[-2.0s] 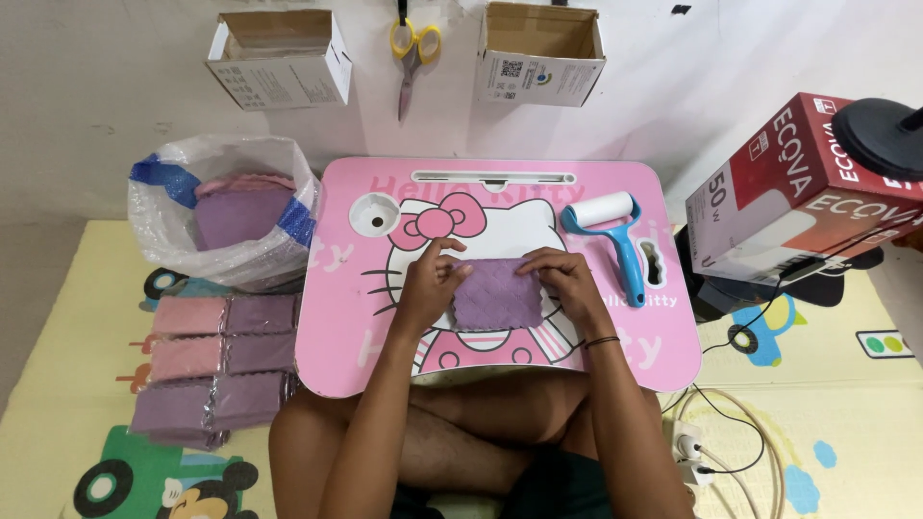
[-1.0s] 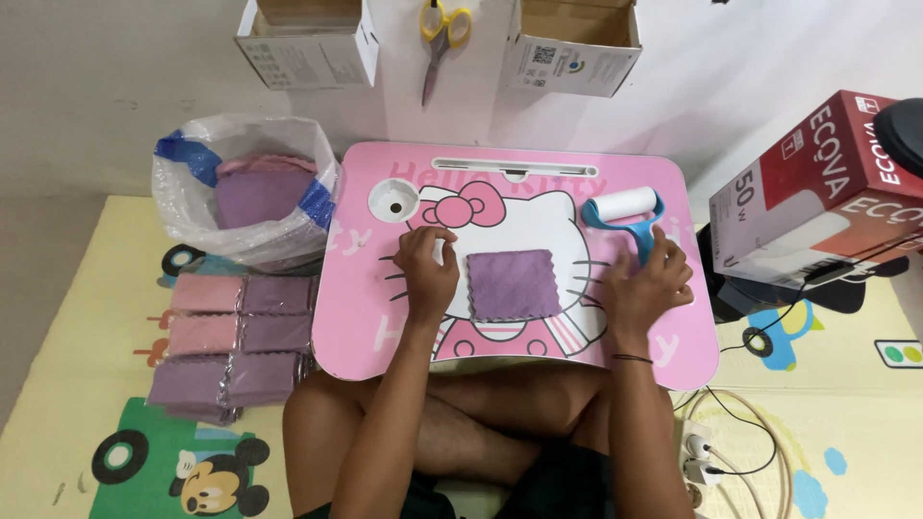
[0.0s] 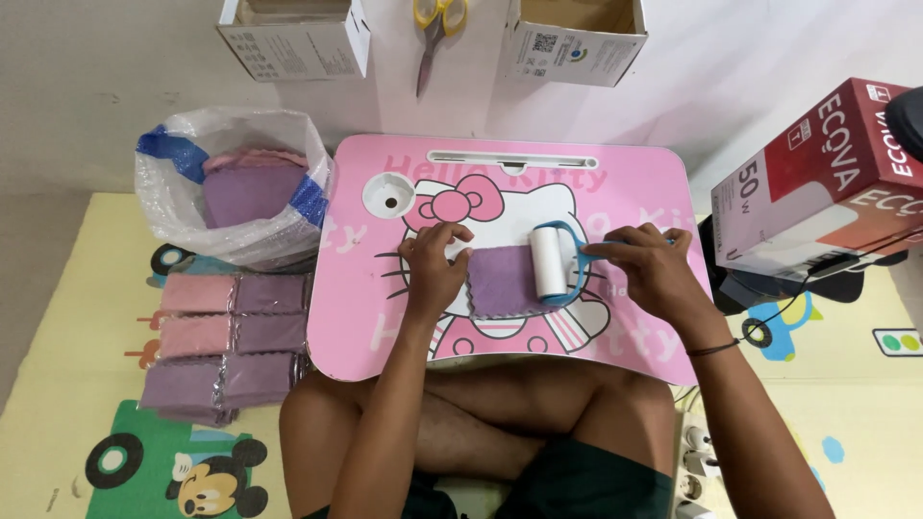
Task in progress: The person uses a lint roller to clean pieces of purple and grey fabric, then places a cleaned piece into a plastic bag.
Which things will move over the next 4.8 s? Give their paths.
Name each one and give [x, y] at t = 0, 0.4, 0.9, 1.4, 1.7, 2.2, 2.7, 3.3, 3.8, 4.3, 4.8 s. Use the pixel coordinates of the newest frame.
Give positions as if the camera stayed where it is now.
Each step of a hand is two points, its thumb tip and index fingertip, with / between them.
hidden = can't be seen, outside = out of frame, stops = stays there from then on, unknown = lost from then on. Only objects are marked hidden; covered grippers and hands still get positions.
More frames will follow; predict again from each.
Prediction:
blue-handled lint roller: [583, 255] [584, 255] [578, 254] [520, 256] [523, 257] [590, 273] [537, 277] [594, 282] [561, 289] [564, 326] [550, 277]
left hand: [466, 255]/[471, 240] [467, 252]/[470, 241] [447, 239]/[457, 230] [437, 234]/[451, 225] [450, 237]/[457, 228] [469, 254]/[473, 241] [438, 240]/[451, 228] [466, 257]/[471, 242] [461, 259]/[478, 259] [462, 256]/[481, 257] [459, 258]/[473, 241]
right hand: [617, 257]/[588, 253] [617, 255]/[589, 251] [610, 253]/[580, 253] [557, 257]/[525, 256] [556, 263]/[527, 256] [628, 276]/[595, 273] [581, 280]/[544, 282] [635, 289]/[600, 282] [569, 320]/[563, 286] [580, 375]/[568, 327] [560, 329]/[554, 276]

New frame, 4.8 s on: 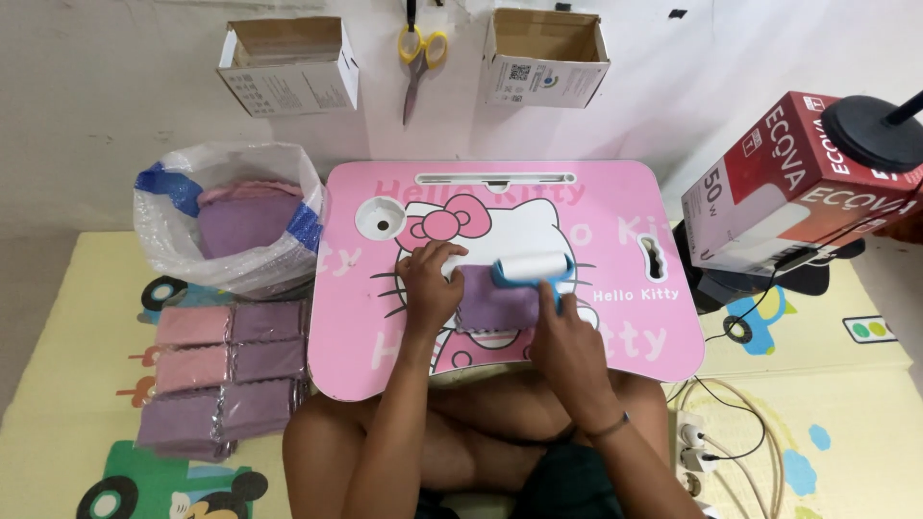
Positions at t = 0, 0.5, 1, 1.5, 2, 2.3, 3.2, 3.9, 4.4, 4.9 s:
purple scalloped cloth: [499, 297] [494, 293] [489, 294] [489, 294] [489, 294] [489, 294] [495, 299] [503, 287] [532, 270] [526, 286]
blue-handled lint roller: [542, 284] [519, 328] [510, 313] [513, 329] [489, 284] [506, 325] [545, 270] [604, 256] [610, 248] [610, 248]
left hand: [454, 273]/[467, 256] [455, 272]/[465, 261] [436, 260]/[450, 256] [431, 260]/[448, 256] [421, 251]/[441, 251] [423, 251]/[441, 250] [458, 258]/[462, 250] [457, 253]/[456, 253] [487, 278]/[478, 261] [501, 281]/[499, 271]
right hand: [555, 334]/[545, 283] [539, 358]/[520, 322] [526, 326]/[511, 312] [531, 337]/[522, 331] [500, 318]/[490, 287] [519, 348]/[504, 327] [582, 273]/[551, 269] [604, 271]/[595, 266] [538, 269]/[531, 262] [527, 288]/[522, 264]

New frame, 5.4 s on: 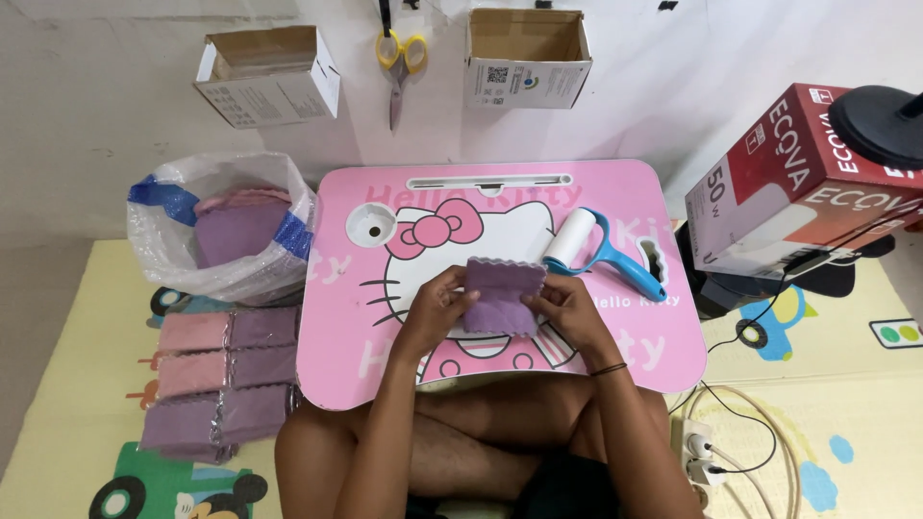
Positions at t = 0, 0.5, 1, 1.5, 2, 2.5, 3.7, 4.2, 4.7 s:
blue-handled lint roller: [601, 252] [601, 252] [601, 252] [601, 252] [601, 252] [604, 245] [549, 289] [566, 293] [523, 291]
left hand: [480, 294]/[486, 278] [467, 289]/[479, 294] [470, 284]/[474, 267] [475, 293]/[483, 286] [483, 301]/[490, 296] [459, 288]/[466, 281] [468, 295]/[470, 286] [470, 295]/[471, 287] [446, 284]/[455, 275]
right hand: [522, 303]/[512, 287] [545, 300]/[517, 290] [542, 288]/[515, 278] [525, 296]/[510, 281] [579, 277]/[575, 260] [615, 258]/[613, 235] [565, 299]/[551, 297] [583, 297]/[567, 295] [536, 292]/[516, 293]

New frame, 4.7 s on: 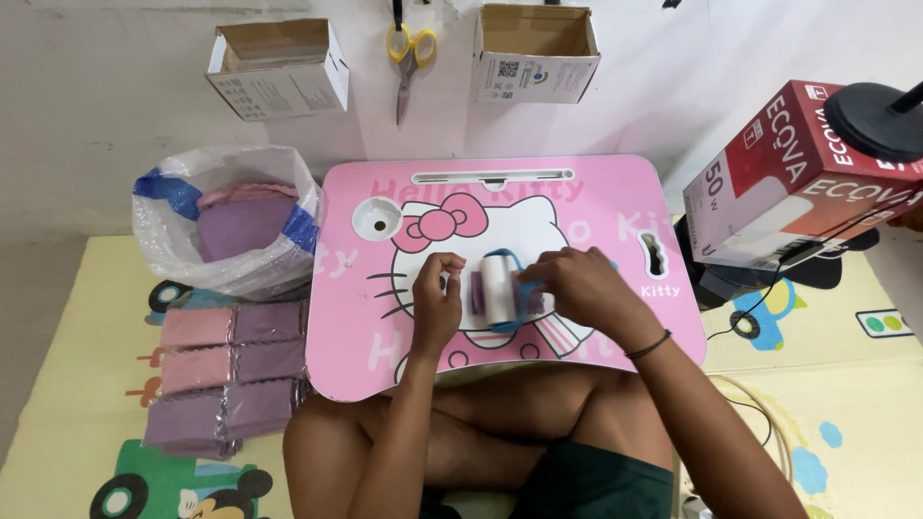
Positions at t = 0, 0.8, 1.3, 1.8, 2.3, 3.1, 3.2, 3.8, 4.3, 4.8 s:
purple scalloped cloth: [513, 294] [509, 291] [506, 288] [515, 275] [511, 284] [504, 281] stops
blue-handled lint roller: [528, 284] [582, 286] [600, 249] [601, 251] [600, 251] [558, 279] [567, 280] [579, 282] [545, 270] [534, 273]
left hand: [452, 278]/[460, 269] [480, 283]/[480, 270] [476, 285]/[474, 277] [484, 292]/[502, 291] [482, 287]/[484, 270] [473, 285]/[475, 271] [473, 285]/[475, 271] [473, 284]/[475, 270] [467, 284]/[461, 255] [444, 278]/[452, 257]
right hand: [541, 285]/[521, 287] [597, 289]/[585, 288] [605, 265]/[603, 245] [606, 264]/[604, 246] [606, 266]/[606, 243] [577, 286]/[559, 279] [587, 285]/[570, 279] [596, 290]/[581, 283] [559, 271]/[548, 273] [549, 277]/[538, 275]

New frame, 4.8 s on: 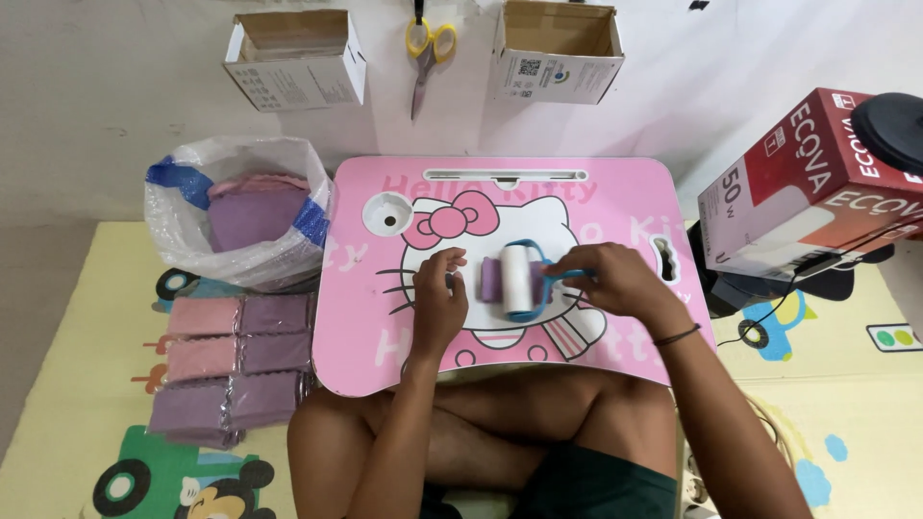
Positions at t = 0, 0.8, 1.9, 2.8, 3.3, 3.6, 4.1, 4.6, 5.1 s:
purple scalloped cloth: [513, 281] [509, 299] [505, 297] [510, 296] [510, 299] [502, 245] [510, 276] [525, 289] [516, 292]
blue-handled lint roller: [547, 275] [598, 289] [567, 278] [595, 278] [608, 268] [610, 267] [609, 269] [535, 278] [547, 284]
left hand: [455, 278]/[464, 256] [482, 275]/[487, 250] [478, 280]/[476, 265] [484, 280]/[482, 267] [479, 279]/[475, 277] [486, 242]/[476, 235] [496, 292]/[500, 268] [460, 268]/[469, 249] [497, 292]/[502, 265]
right hand: [562, 280]/[551, 278] [616, 298]/[605, 295] [588, 283]/[571, 277] [608, 291]/[600, 284] [629, 285]/[619, 262] [631, 286]/[620, 262] [625, 284]/[619, 265] [553, 282]/[540, 276] [565, 290]/[551, 285]

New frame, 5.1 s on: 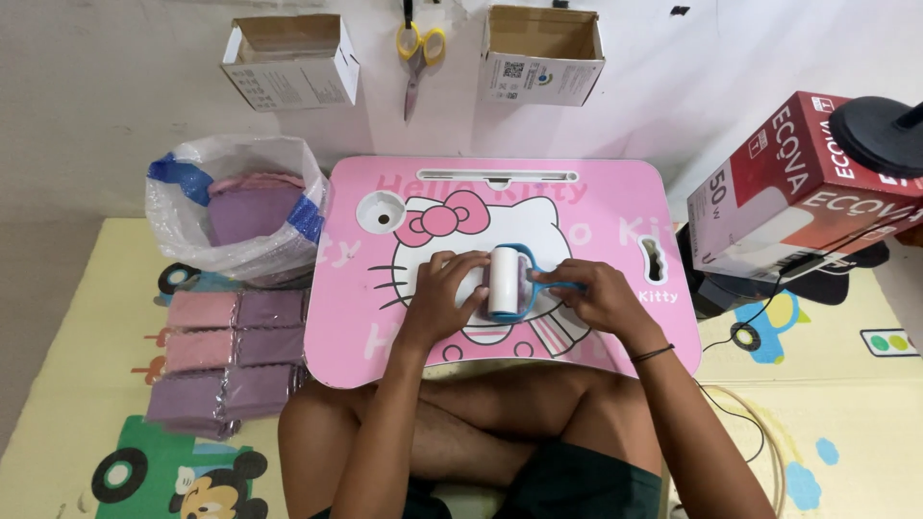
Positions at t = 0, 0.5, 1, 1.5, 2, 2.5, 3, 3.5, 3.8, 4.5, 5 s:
purple scalloped cloth: [502, 288] [503, 289] [496, 290] [493, 290] [491, 292] [488, 288] [542, 262] [511, 279] stops
blue-handled lint roller: [535, 283] [573, 291] [598, 227] outside [555, 9] [549, 37] stops
left hand: [484, 289]/[490, 263] [478, 298]/[491, 274] [477, 285]/[474, 278] [463, 282]/[462, 283] [466, 282]/[461, 283] [467, 279]/[462, 281] [472, 284]/[472, 284] [446, 260]/[452, 256] [317, 129]/[324, 136] [271, 30]/[286, 43] [297, 105]/[268, 91]
right hand: [550, 288]/[536, 282] [586, 301]/[574, 289] [617, 252]/[623, 231] [619, 8]/[596, 12] [556, 47]/[515, 48] [496, 269]/[508, 245] [558, 260]/[588, 233] [525, 275]/[501, 270] stops

